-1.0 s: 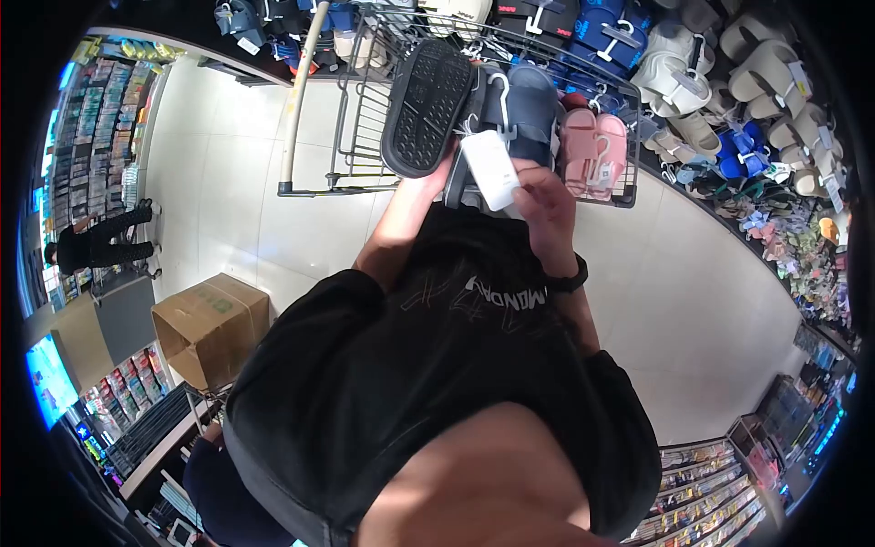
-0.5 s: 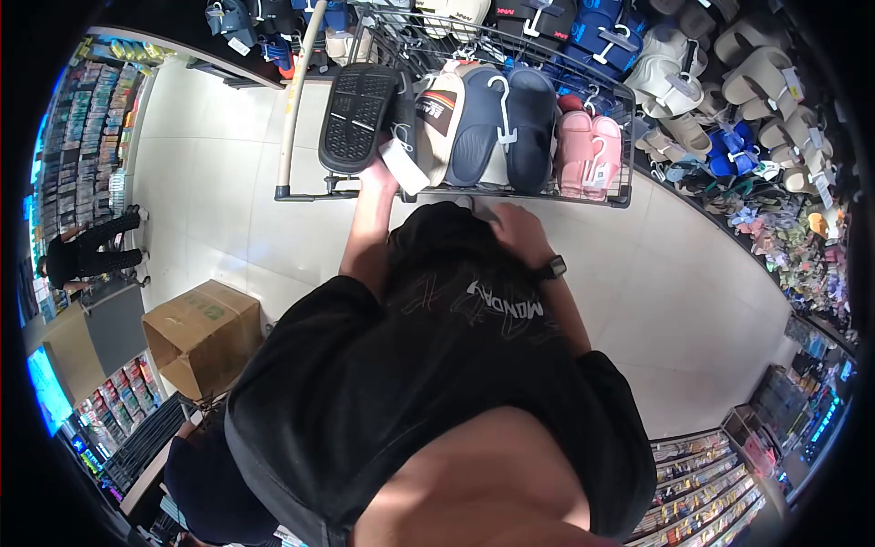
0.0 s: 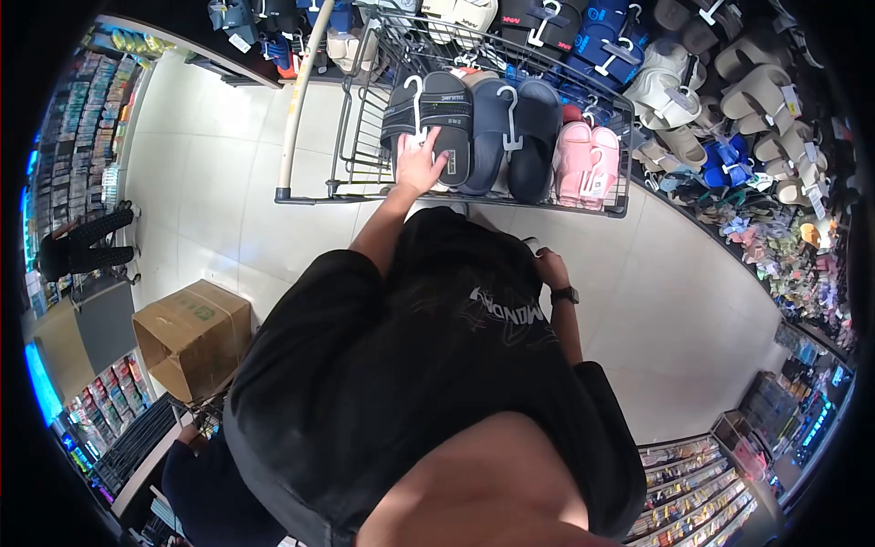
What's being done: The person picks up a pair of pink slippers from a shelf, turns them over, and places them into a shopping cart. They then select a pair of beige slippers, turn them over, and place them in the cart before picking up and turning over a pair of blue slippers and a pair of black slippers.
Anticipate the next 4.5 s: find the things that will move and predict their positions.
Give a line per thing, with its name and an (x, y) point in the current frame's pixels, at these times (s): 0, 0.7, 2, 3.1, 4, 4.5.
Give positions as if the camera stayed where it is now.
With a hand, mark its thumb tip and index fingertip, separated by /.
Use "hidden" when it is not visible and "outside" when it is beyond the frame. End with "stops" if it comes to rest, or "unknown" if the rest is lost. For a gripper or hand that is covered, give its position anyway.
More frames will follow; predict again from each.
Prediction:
pair of black slippers with white hanger: (427, 126) (410, 126) (410, 126) (410, 126) (410, 126) (411, 118)
left hand: (448, 154)/(437, 125) (408, 187)/(403, 192) (408, 176)/(401, 181) (403, 177)/(397, 180) (390, 159)/(382, 150) (382, 120)/(367, 129)
right hand: (532, 257)/(537, 255) (543, 253)/(540, 251) (539, 260)/(537, 260) (552, 248)/(555, 244) (555, 219)/(559, 202) (546, 219)/(548, 204)

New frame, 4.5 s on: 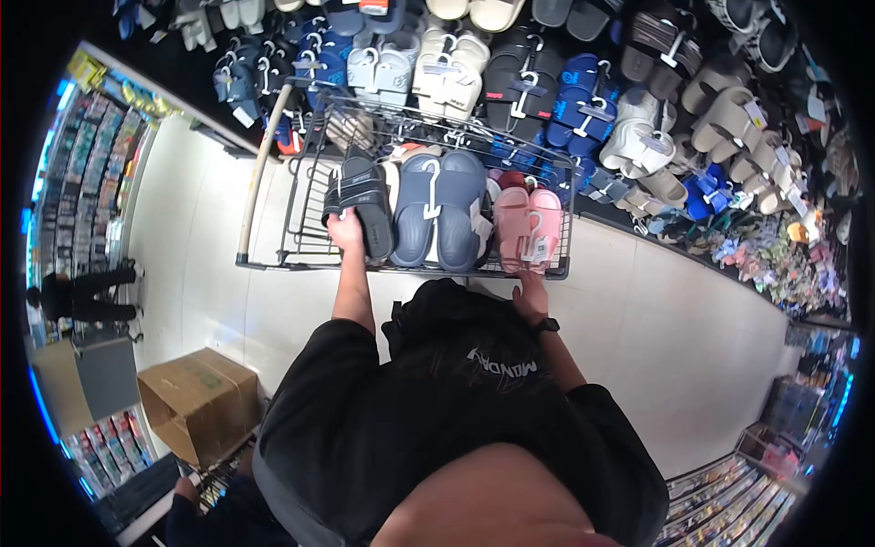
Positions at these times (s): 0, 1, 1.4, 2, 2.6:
pair of black slippers with white hanger: (360, 205) (737, 206) (777, 220) (744, 129) outside
left hand: (351, 203)/(339, 211) (574, 237)/(578, 212) (643, 244)/(655, 208) (579, 183)/(557, 141) (538, 28)/(529, 24)
right hand: (518, 288)/(518, 272) (620, 211)/(617, 208) (681, 214)/(681, 215) (664, 97)/(664, 102) outside

